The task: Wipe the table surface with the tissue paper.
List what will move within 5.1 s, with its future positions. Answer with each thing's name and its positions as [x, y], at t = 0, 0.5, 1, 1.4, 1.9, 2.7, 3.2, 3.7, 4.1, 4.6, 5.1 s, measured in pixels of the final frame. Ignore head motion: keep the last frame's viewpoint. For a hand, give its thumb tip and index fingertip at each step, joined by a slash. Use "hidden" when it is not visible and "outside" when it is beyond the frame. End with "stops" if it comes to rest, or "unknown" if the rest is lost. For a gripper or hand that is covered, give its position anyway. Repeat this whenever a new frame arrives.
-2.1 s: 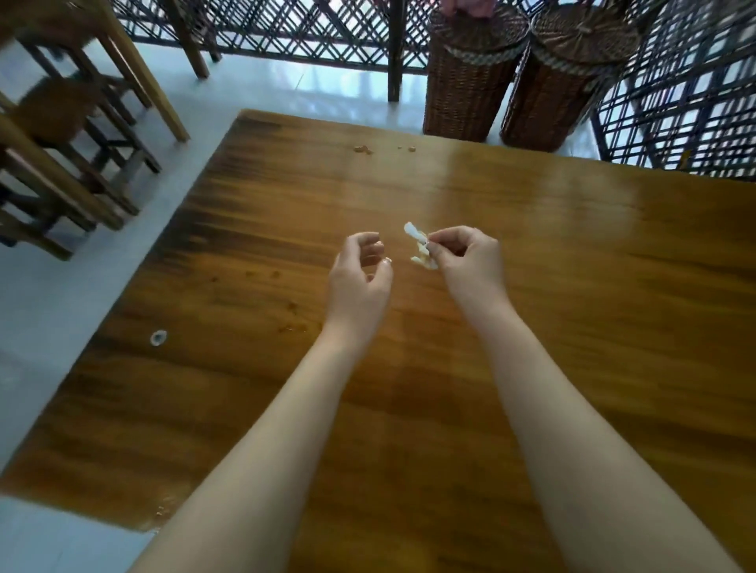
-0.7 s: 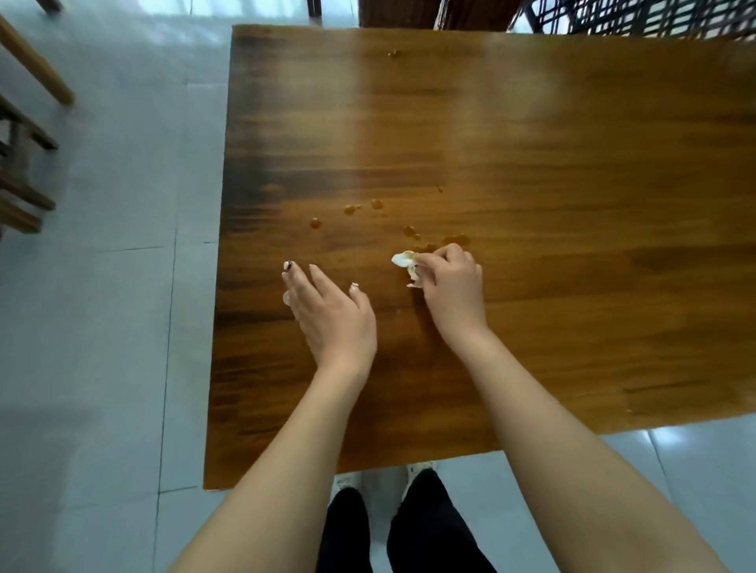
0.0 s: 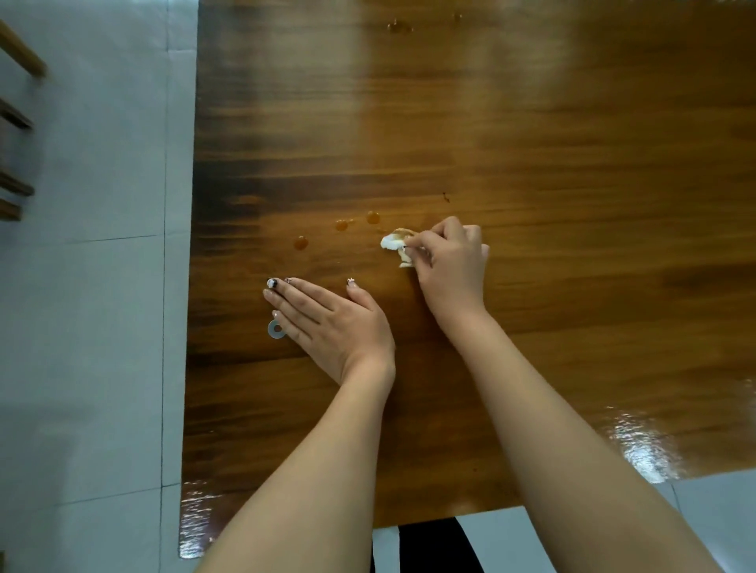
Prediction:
crumpled stained tissue with white tip: [399, 246] [399, 231] [410, 234] [437, 283] [462, 284] [465, 237] [464, 243] [455, 231] [443, 220] [450, 219] [434, 215]
right hand: [410, 246]/[409, 244] [413, 224]/[410, 223] [423, 233]/[423, 233] [451, 293]/[448, 283] [473, 298]/[470, 285] [479, 236]/[477, 230] [475, 243]/[473, 237] [469, 229]/[466, 227] [457, 213]/[449, 211] [464, 217]/[459, 212] [447, 215]/[441, 210]

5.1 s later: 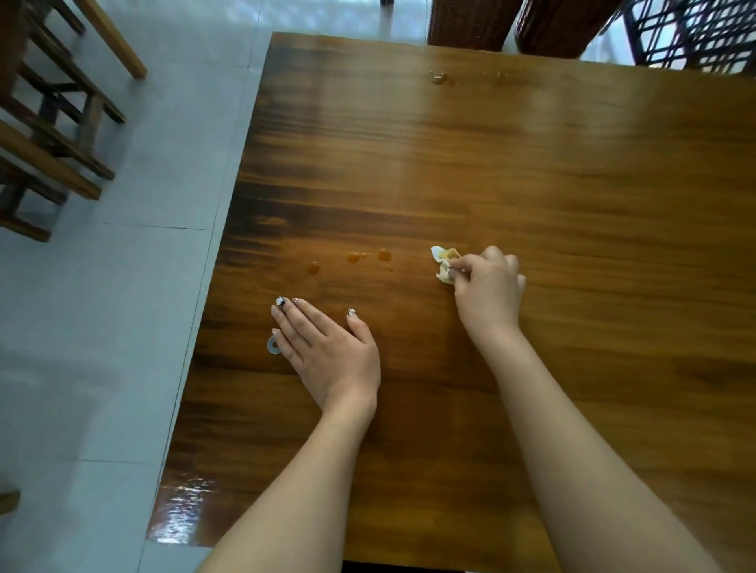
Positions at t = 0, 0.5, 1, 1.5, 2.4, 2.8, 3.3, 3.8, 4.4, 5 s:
crumpled stained tissue with white tip: [445, 262] [365, 262] [301, 266] [312, 275] [351, 266] [376, 237] [392, 239] [400, 242] stops
left hand: [347, 310]/[287, 297] [266, 280]/[272, 274] [273, 249]/[273, 216] [275, 251]/[276, 224] [273, 249]/[270, 218] [273, 247]/[270, 216] [274, 247]/[271, 216] [275, 248]/[271, 219] [274, 248]/[270, 217] [273, 249]/[271, 224]
right hand: [457, 265]/[453, 259] [376, 261]/[375, 257] [317, 277]/[307, 264] [319, 291]/[317, 276] [357, 271]/[361, 267] [380, 237]/[386, 237] [398, 237]/[402, 237] [404, 242]/[406, 242] [411, 243]/[409, 235] [415, 252]/[413, 239]

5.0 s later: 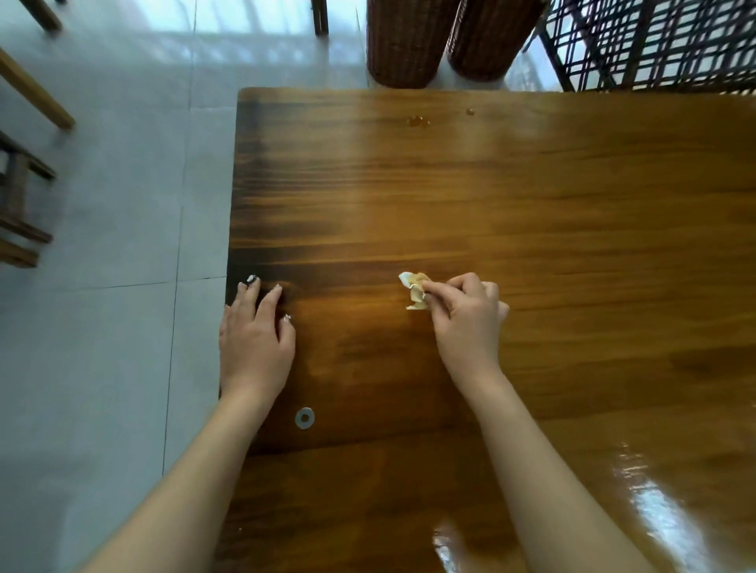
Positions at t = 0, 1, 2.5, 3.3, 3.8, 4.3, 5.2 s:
crumpled stained tissue with white tip: [415, 288] [406, 128] [423, 131] [459, 102] [469, 101] [471, 97] [447, 102]
left hand: [283, 310]/[274, 284] [383, 132]/[356, 110] stops
right hand: [430, 294]/[425, 280] [409, 128]/[407, 124] [431, 125]/[428, 124] [466, 96]/[465, 96] [478, 95]/[477, 96] [479, 94]/[478, 94] [460, 95]/[452, 98]

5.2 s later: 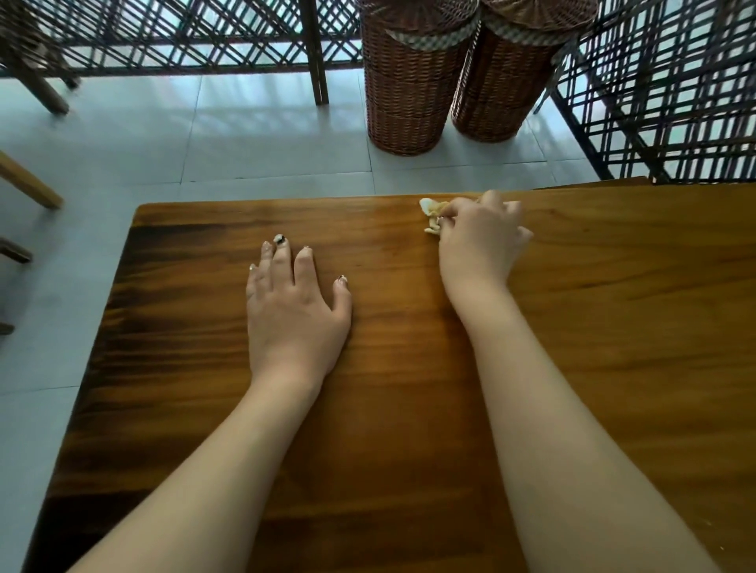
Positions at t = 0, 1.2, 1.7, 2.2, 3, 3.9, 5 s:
crumpled stained tissue with white tip: [433, 215] outside hidden hidden outside outside outside
left hand: [337, 273]/[300, 238] outside/[214, 570] unknown
right hand: [452, 208]/[441, 209] outside unknown

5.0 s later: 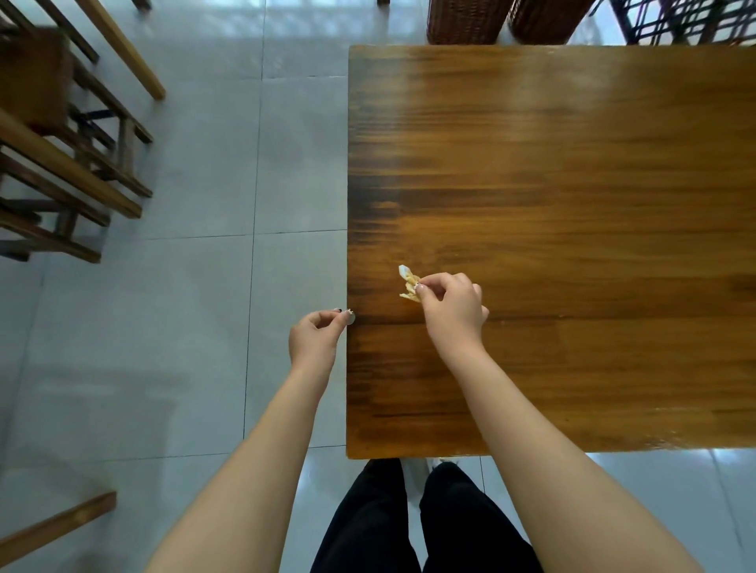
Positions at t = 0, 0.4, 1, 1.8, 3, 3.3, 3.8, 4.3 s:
crumpled stained tissue with white tip: [410, 284] [461, 270] [692, 336] outside outside outside outside outside
small metal washer: [348, 317] [388, 284] [571, 287] outside outside outside outside outside
left hand: [347, 309]/[345, 316] [381, 274]/[383, 280] [570, 275]/[564, 286] outside outside outside outside outside
right hand: [424, 280]/[420, 279] [473, 270]/[465, 271] [705, 343]/[704, 346] outside outside outside outside outside

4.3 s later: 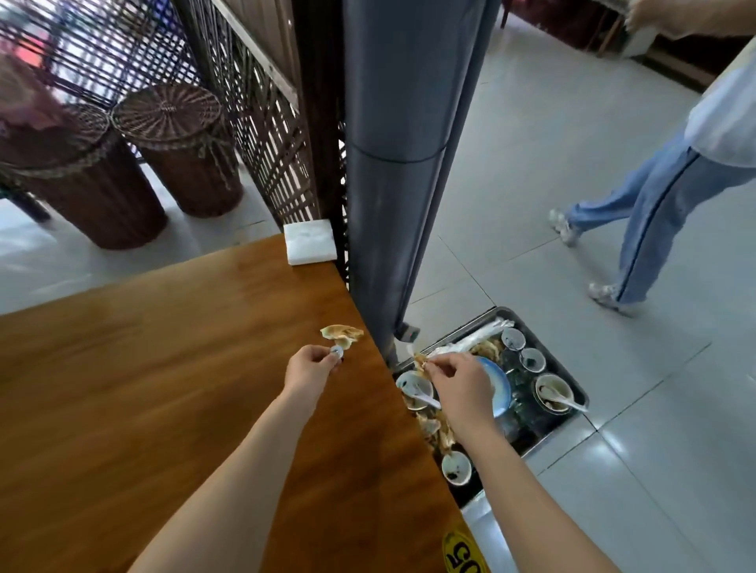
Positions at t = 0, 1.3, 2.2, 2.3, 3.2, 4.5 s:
crumpled stained tissue with white tip: [421, 362] [410, 359] [411, 367] [412, 369] [463, 369] [614, 454]
crumpled orange-stained tissue: [341, 334] [346, 334] [344, 336] [343, 335] [387, 348] [555, 459]
left hand: [335, 352]/[332, 351] [344, 335]/[331, 313] [341, 337]/[333, 333] [341, 335]/[332, 331] [393, 344]/[375, 341] [565, 459]/[549, 462]
right hand: [426, 362]/[427, 364] [414, 362]/[413, 361] [415, 367]/[414, 367] [417, 367]/[416, 367] [474, 372]/[472, 373] [617, 451]/[618, 457]

